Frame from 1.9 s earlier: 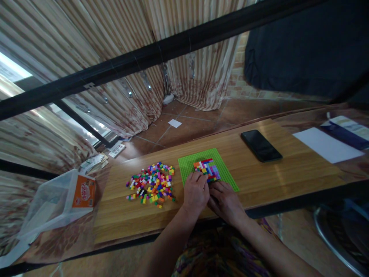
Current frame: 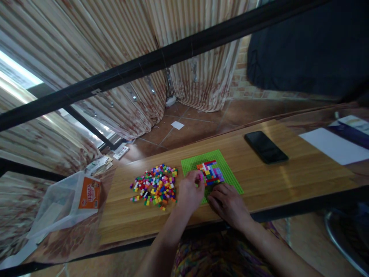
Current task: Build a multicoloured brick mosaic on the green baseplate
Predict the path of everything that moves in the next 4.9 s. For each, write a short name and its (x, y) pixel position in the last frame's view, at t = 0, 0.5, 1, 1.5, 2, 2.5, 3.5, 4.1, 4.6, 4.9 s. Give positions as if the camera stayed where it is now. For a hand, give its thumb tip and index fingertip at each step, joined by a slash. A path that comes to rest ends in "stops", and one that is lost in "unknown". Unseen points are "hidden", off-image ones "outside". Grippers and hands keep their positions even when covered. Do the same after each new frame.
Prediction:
left hand: (201, 180)/(204, 177) (203, 178)/(206, 173) (203, 178)/(206, 170) (202, 179)/(206, 173) (206, 177)/(207, 173) (203, 178)/(205, 176) (202, 175)/(204, 173) (190, 177)/(193, 174) (163, 191)/(166, 185) (166, 189)/(170, 186)

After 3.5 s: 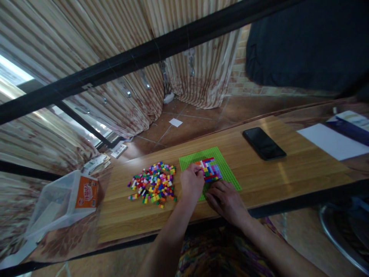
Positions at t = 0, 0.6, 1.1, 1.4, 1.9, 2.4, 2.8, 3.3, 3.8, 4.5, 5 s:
small orange brick: hidden hidden hidden hidden (189, 178) (201, 169) (200, 168) (200, 168) (202, 167) hidden hidden
left hand: (200, 172)/(202, 170) (188, 175)/(190, 171) (161, 189)/(164, 182) (164, 187)/(168, 184) (190, 178)/(193, 177) (200, 172)/(203, 171) (199, 172)/(201, 172) (199, 171)/(202, 172) (200, 171)/(203, 175) (182, 176)/(185, 171) (164, 177)/(167, 177)

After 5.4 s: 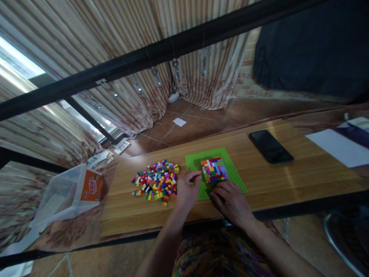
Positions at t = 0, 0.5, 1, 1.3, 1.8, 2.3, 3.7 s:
small green brick: (199, 176) (208, 173) (207, 174) (208, 175) (208, 174) (209, 175) hidden
left hand: (199, 177)/(203, 174) (206, 174)/(209, 173) (205, 174)/(209, 175) (205, 175)/(209, 176) (207, 173)/(211, 175) (206, 174)/(211, 176) (161, 181)/(164, 180)

